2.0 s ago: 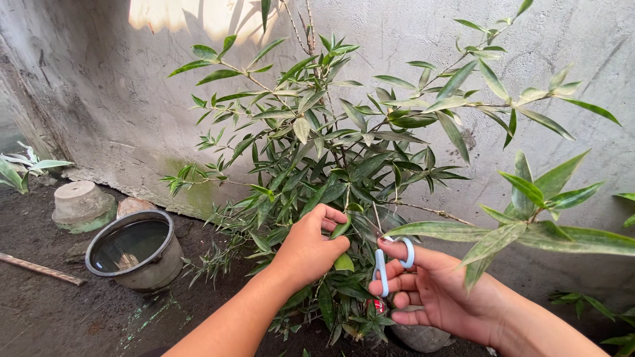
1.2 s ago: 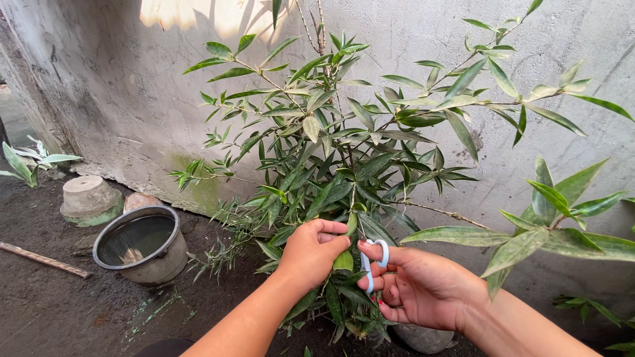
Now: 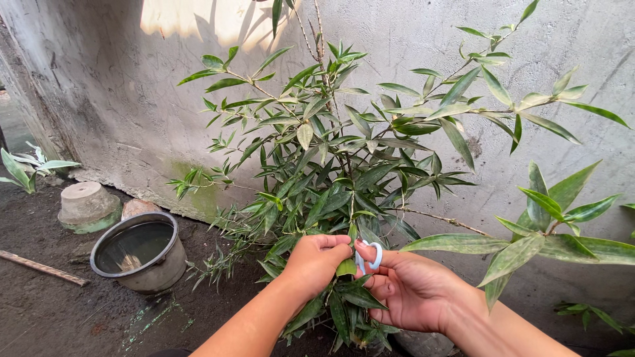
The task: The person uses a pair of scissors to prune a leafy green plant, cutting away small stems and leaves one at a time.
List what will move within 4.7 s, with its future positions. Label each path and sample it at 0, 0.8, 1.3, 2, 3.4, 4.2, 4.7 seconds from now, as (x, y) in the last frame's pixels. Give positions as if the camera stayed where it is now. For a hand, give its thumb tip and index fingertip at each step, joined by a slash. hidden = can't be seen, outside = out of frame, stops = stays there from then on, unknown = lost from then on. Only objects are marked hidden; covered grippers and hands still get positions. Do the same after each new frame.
light blue scissors: (363, 252) (365, 254) (384, 254) (384, 225) (384, 220) (370, 222) (373, 212)
short green leafy sprig: (345, 278) (348, 277) (348, 282) (369, 302) (375, 310) stops
left hand: (349, 248)/(352, 243) (353, 249)/(349, 242) (351, 252)/(341, 241) (370, 268)/(363, 260) (376, 275)/(367, 267) (372, 271)/(364, 262) (378, 275)/(367, 266)
right hand: (360, 245)/(366, 271) (361, 247)/(369, 274) (379, 249)/(382, 277) (383, 240)/(413, 239) (375, 214)/(389, 230) (367, 208)/(373, 247) (375, 192)/(371, 218)

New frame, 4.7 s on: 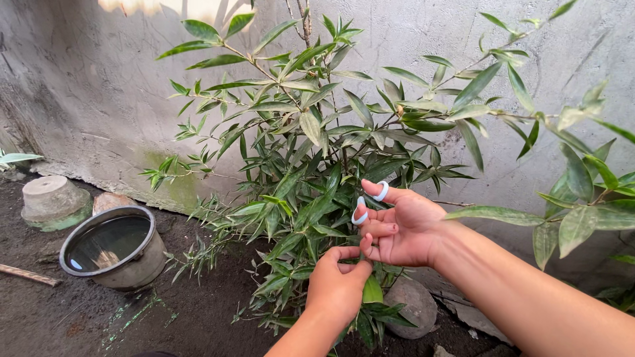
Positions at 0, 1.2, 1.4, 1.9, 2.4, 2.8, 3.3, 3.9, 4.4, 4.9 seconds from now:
light blue scissors: (364, 200) (360, 202) (362, 204) (354, 208) (366, 221) (369, 214) (371, 210) (375, 209) (375, 210) (385, 204)
short green leafy sprig: (371, 297) (370, 298) (370, 297) (370, 301) (366, 295) (370, 296) (371, 296) (371, 296) (368, 296) (343, 276)
left hand: (369, 262)/(358, 254) (366, 263)/(355, 255) (365, 262)/(354, 253) (368, 266)/(357, 258) (363, 260)/(352, 252) (367, 262)/(357, 254) (369, 262)/(358, 253) (369, 262)/(358, 254) (366, 262)/(357, 254) (340, 241)/(341, 243)
right hand: (366, 180)/(363, 207) (362, 188)/(366, 207) (362, 191)/(368, 208) (351, 208)/(359, 219) (359, 231)/(389, 240) (365, 228)/(393, 241) (370, 225)/(396, 218) (382, 225)/(398, 219) (382, 226)/(398, 222) (377, 211)/(384, 227)

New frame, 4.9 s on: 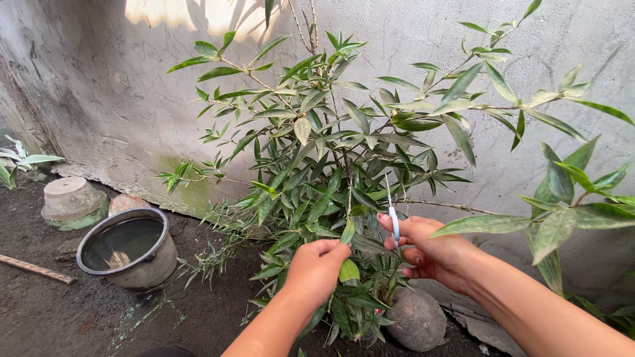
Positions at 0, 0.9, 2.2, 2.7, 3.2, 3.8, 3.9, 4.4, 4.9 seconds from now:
light blue scissors: (392, 211) (369, 225) (367, 209) (367, 207) (368, 207) (366, 209) (366, 209) (368, 219) (365, 239)
short green leafy sprig: (349, 282) (335, 269) (344, 279) (345, 278) (343, 279) (345, 282) (345, 282) (344, 281) (331, 279)
left hand: (346, 246)/(347, 249) (337, 232)/(350, 238) (344, 245)/(356, 251) (349, 244)/(355, 253) (346, 244)/(354, 251) (345, 248)/(354, 254) (345, 250)/(354, 254) (344, 244)/(352, 251) (329, 244)/(331, 243)
right hand: (384, 218)/(391, 234) (375, 206)/(370, 237) (373, 192)/(374, 215) (373, 190)/(372, 211) (373, 191)/(376, 210) (374, 191)/(369, 214) (373, 192)/(371, 215) (371, 201)/(369, 223) (371, 221)/(371, 274)

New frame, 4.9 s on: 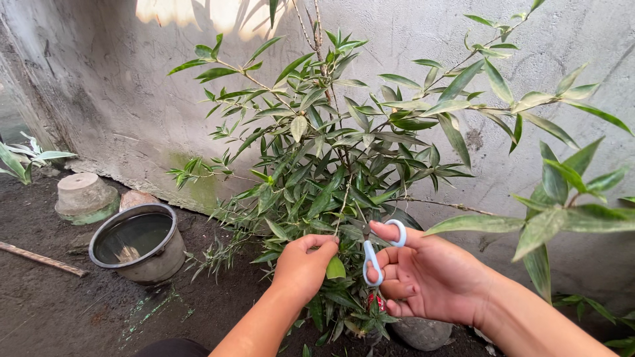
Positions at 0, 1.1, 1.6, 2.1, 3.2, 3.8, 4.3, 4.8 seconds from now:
light blue scissors: (370, 240) (381, 215) (370, 218) (368, 222) (369, 224) (390, 223) (389, 221) (405, 174)
short green leafy sprig: (336, 279) (342, 295) (347, 300) (351, 303) (352, 303) (365, 263) hidden hidden
left hand: (334, 244)/(336, 243) (344, 261)/(346, 257) (349, 265)/(349, 261) (352, 267)/(352, 264) (353, 268)/(352, 264) (348, 227)/(360, 238) (351, 237)/(357, 233) (374, 205)/(373, 197)
right hand: (376, 222)/(376, 275) (392, 237)/(377, 232) (371, 213)/(374, 236) (366, 215)/(373, 238) (370, 219)/(370, 225) (388, 221)/(385, 242) (393, 206)/(378, 253) (412, 180)/(389, 191)

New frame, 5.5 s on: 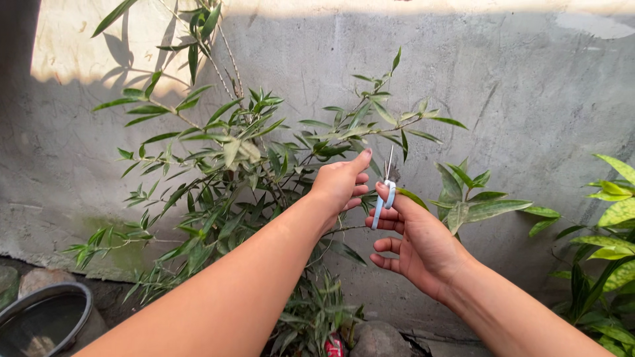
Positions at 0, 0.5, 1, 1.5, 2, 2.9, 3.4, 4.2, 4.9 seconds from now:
light blue scissors: (386, 186) (387, 192) (325, 198) (329, 241) (321, 249) (310, 283) (312, 252) stops
long leafy branch: (399, 128) (384, 142) (323, 241) (308, 303) (311, 306) (306, 329) (304, 331) (315, 324) (317, 322)
left hand: (367, 154)/(366, 167) (358, 170)/(365, 178) (317, 246)/(320, 255) (283, 269)/(289, 277) (298, 265)/(308, 273) (304, 304)/(311, 300) (306, 331)/(310, 323) (319, 332)/(321, 325) (321, 330)/(321, 324)
right hand: (383, 187)/(375, 215) (386, 194)/(376, 223) (331, 220)/(332, 227) (330, 253)/(335, 270) (320, 263)/(323, 279) (308, 299)/(318, 314) (319, 246)/(318, 273) (306, 249)/(313, 268) (310, 248)/(317, 263)

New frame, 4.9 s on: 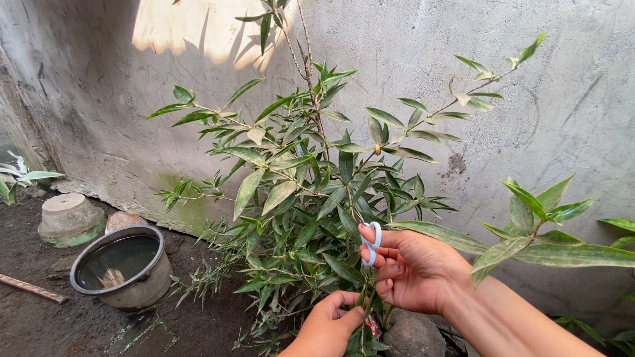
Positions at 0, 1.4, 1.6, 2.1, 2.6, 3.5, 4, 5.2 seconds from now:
light blue scissors: (368, 235) (374, 229) (374, 228) (377, 229) (379, 255) (381, 206) (384, 203) (378, 197)
long leafy branch: (365, 302) (373, 297) (372, 296) (371, 295) (373, 296) (395, 294) (403, 292) (396, 288)
left hand: (364, 310)/(364, 304) (372, 307)/(373, 299) (371, 307)/(372, 299) (370, 306)/(371, 299) (375, 308)/(361, 290) (397, 301)/(392, 293) (407, 304)/(401, 298) (398, 300)/(397, 294)
right hand: (368, 228)/(373, 244) (376, 251)/(403, 250) (378, 248)/(401, 248) (381, 247)/(397, 249) (386, 276)/(409, 278) (381, 214)/(404, 234) (384, 220)/(410, 216) (390, 213)/(401, 206)

